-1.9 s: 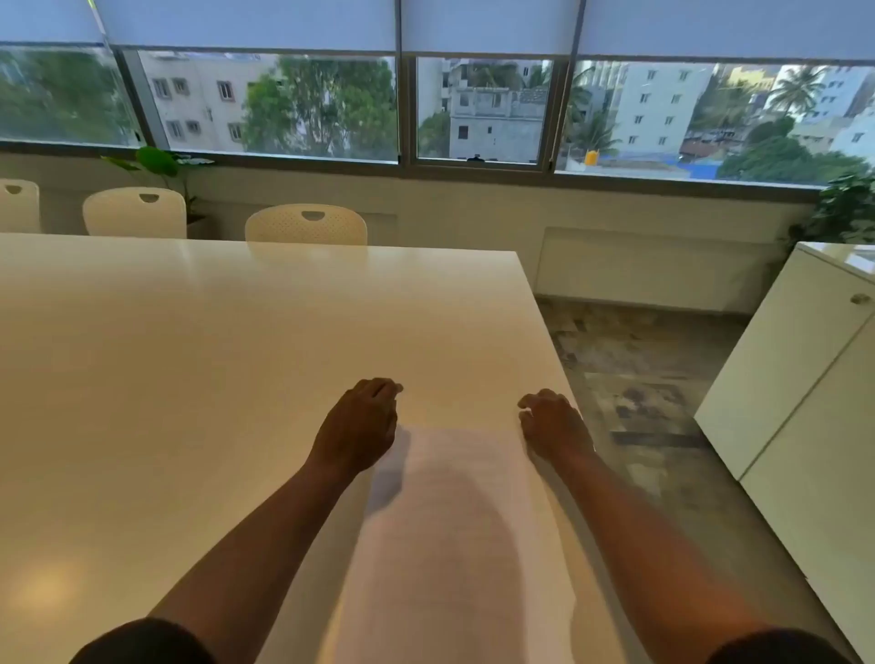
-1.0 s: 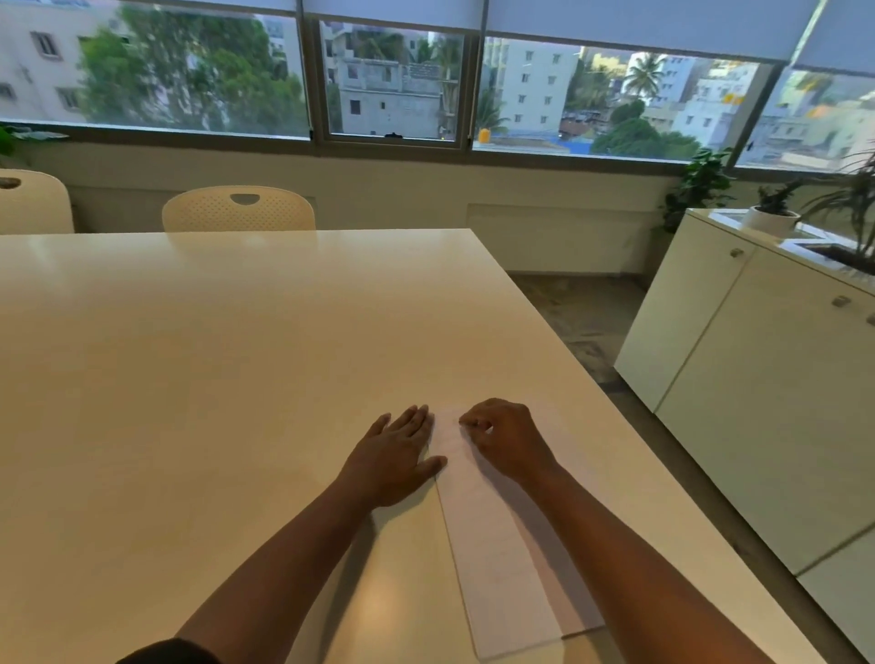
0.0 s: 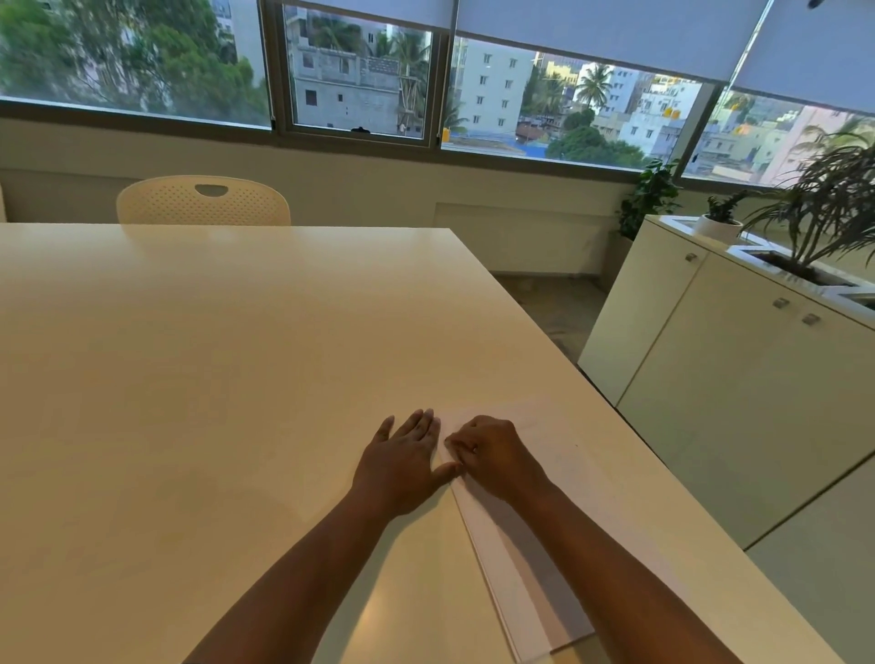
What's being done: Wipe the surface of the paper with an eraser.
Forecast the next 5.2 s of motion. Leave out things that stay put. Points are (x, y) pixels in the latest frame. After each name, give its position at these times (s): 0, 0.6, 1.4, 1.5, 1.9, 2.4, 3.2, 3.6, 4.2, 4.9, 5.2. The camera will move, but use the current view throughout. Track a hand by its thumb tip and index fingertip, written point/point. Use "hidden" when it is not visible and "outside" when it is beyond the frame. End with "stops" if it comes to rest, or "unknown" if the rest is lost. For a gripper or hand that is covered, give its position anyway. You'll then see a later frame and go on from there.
small white eraser: (450, 446) (450, 450) (482, 431) (498, 428) (499, 437) (487, 430) (473, 426) (501, 417) (482, 424) (534, 418) (530, 420)
left hand: (457, 460)/(435, 412) (457, 459)/(436, 410) (457, 460)/(435, 409) (457, 455)/(435, 403) (471, 450)/(457, 404) stops
right hand: (456, 438)/(450, 443) (455, 443)/(449, 448) (486, 421)/(483, 429) (500, 422)/(497, 419) (504, 429)/(501, 425) (489, 422)/(488, 439) (475, 418)/(472, 424) (504, 407)/(500, 417) (491, 417)/(488, 432) (545, 417)/(537, 428) (537, 414)/(534, 429)

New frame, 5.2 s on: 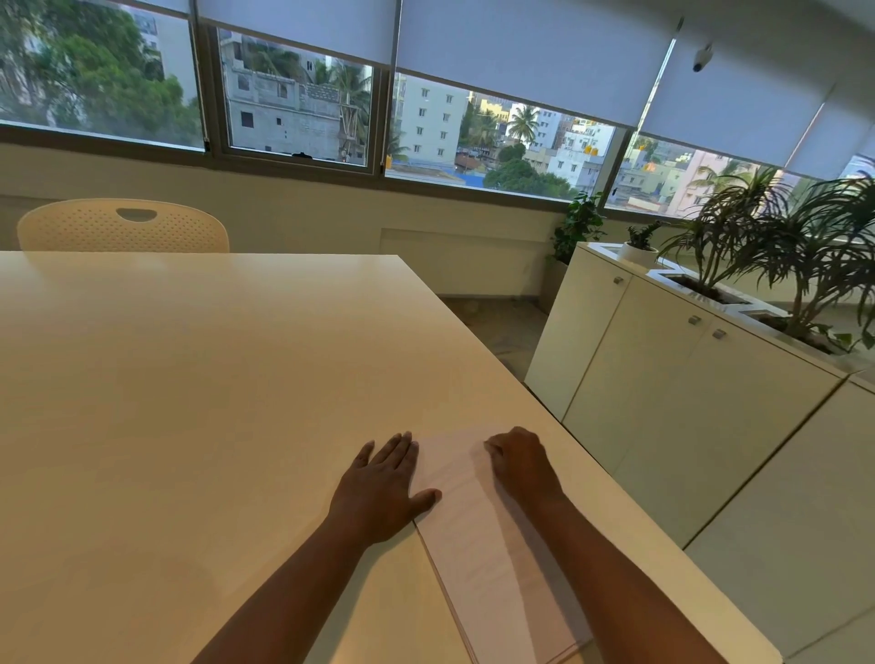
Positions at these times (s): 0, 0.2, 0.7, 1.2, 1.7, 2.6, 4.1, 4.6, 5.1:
small white eraser: (488, 446) (451, 456) (486, 452) (502, 446) (466, 446) (436, 472) (440, 481) (423, 500) (465, 479)
left hand: (435, 486)/(414, 433) (436, 486)/(414, 433) (436, 487)/(414, 433) (436, 487)/(414, 433) (435, 486)/(414, 433) (426, 487)/(411, 437) (439, 511)/(412, 439) stops
right hand: (495, 440)/(493, 454) (457, 450)/(458, 468) (493, 449)/(493, 469) (511, 441)/(509, 460) (477, 443)/(474, 457) (441, 467)/(442, 482) (441, 478)/(435, 472) (431, 503)/(421, 493) (469, 473)/(465, 475)

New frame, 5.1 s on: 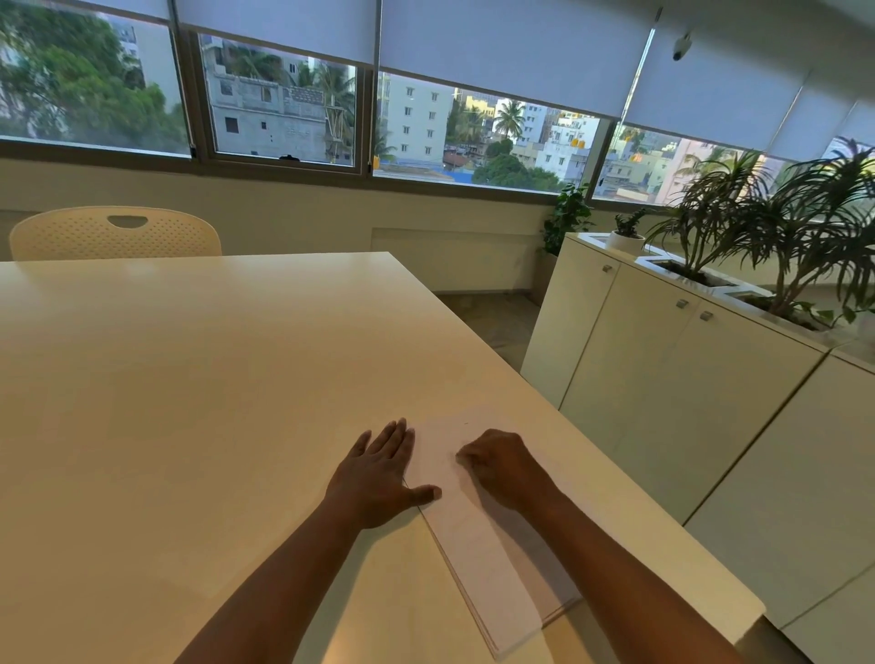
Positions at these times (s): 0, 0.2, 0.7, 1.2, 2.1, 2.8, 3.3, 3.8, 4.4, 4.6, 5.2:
small white eraser: (461, 459) (480, 445) (456, 450) (453, 442) (477, 436) (481, 438) (477, 450) (495, 440) (482, 448) (459, 465) (486, 446)
left hand: (436, 485)/(410, 422) (424, 451)/(414, 409) (434, 459)/(429, 424) (435, 458)/(429, 423) (437, 459)/(429, 423) (436, 459)/(430, 422) (437, 459)/(432, 422) (437, 459)/(432, 421) (437, 458)/(432, 421) (437, 458)/(431, 421) (421, 441)/(419, 409)
right hand: (464, 452)/(460, 455) (483, 441)/(477, 436) (461, 442)/(458, 451) (457, 434)/(454, 440) (482, 426)/(477, 434) (498, 441)/(483, 443) (491, 444)/(481, 454) (510, 436)/(500, 448) (494, 440)/(482, 445) (469, 461)/(462, 474) (495, 441)/(485, 438)

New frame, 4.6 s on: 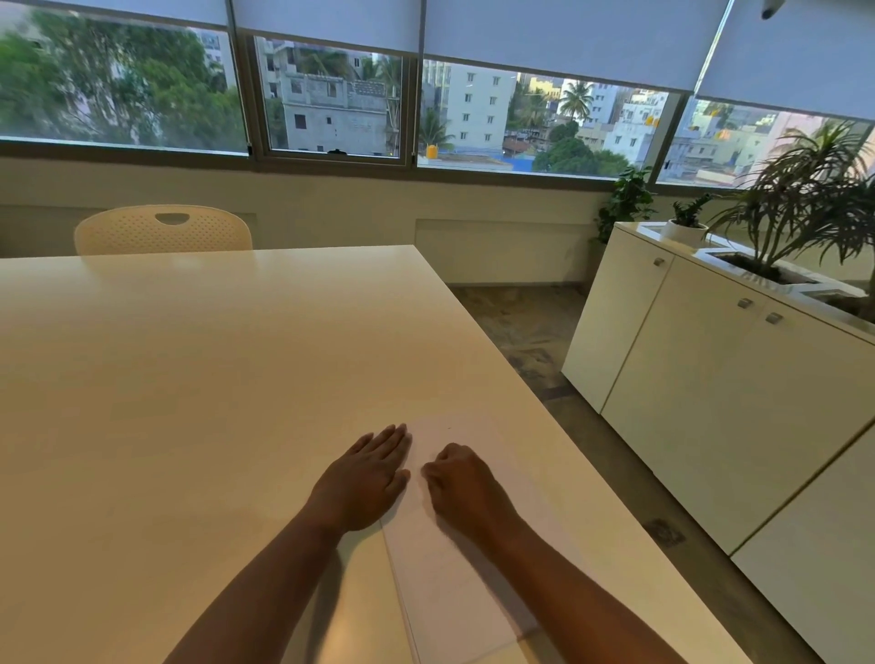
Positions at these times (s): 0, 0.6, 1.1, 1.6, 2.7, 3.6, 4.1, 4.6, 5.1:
small white eraser: (425, 474) (458, 456) (443, 457) (424, 458) (422, 460) (440, 452) (442, 468) (460, 454) (458, 449)
left hand: (407, 464)/(408, 424) (393, 445)/(397, 411) (395, 453)/(403, 421) stops
right hand: (435, 470)/(430, 483) (467, 451)/(460, 447) (444, 451)/(447, 467) (425, 453)/(422, 464) (432, 461)/(427, 467) (447, 446)/(445, 458) (456, 464)/(448, 472) (475, 453)/(457, 443) (466, 446)/(462, 451)

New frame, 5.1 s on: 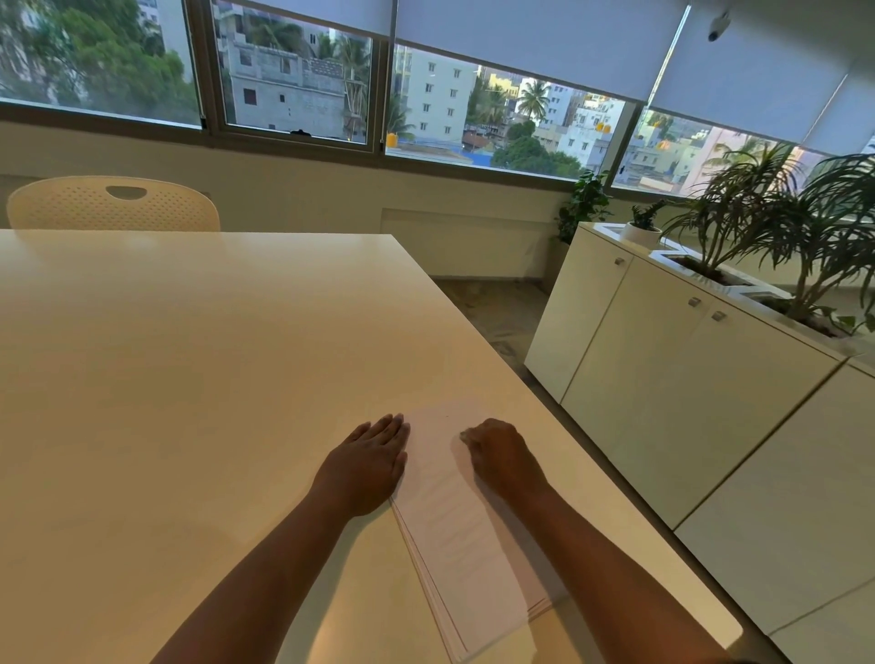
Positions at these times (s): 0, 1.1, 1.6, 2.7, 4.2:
small white eraser: (463, 438) (413, 473) (441, 455) (427, 477) (483, 468)
left hand: (403, 446)/(406, 413) (404, 447)/(406, 413) (404, 445)/(406, 412) (404, 447)/(406, 413) (435, 449)/(436, 416)
right hand: (473, 435)/(467, 440) (422, 469)/(414, 472) (446, 450)/(440, 459) (432, 478)/(427, 482) (482, 471)/(472, 460)

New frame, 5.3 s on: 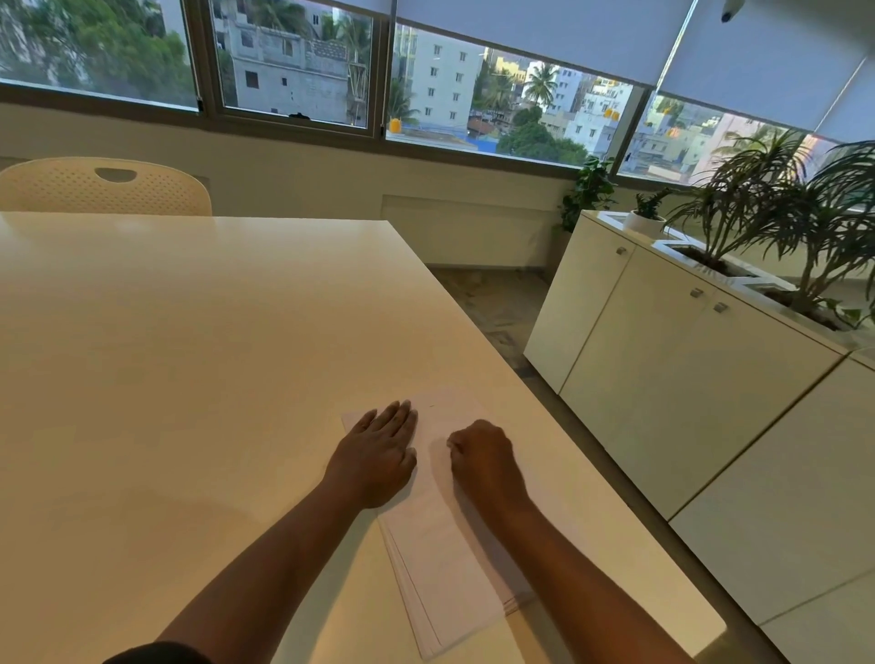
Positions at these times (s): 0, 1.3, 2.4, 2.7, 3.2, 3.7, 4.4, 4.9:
small white eraser: (450, 444) (451, 417) (458, 416) (441, 429) (474, 435) (485, 438) (455, 450) (484, 420)
right hand: (452, 438)/(447, 450) (453, 412)/(453, 412) (462, 416)/(458, 413) (449, 426)/(444, 428) (478, 432)/(474, 435) (496, 437)/(486, 433) (462, 449)/(455, 446) (490, 415)/(484, 415)

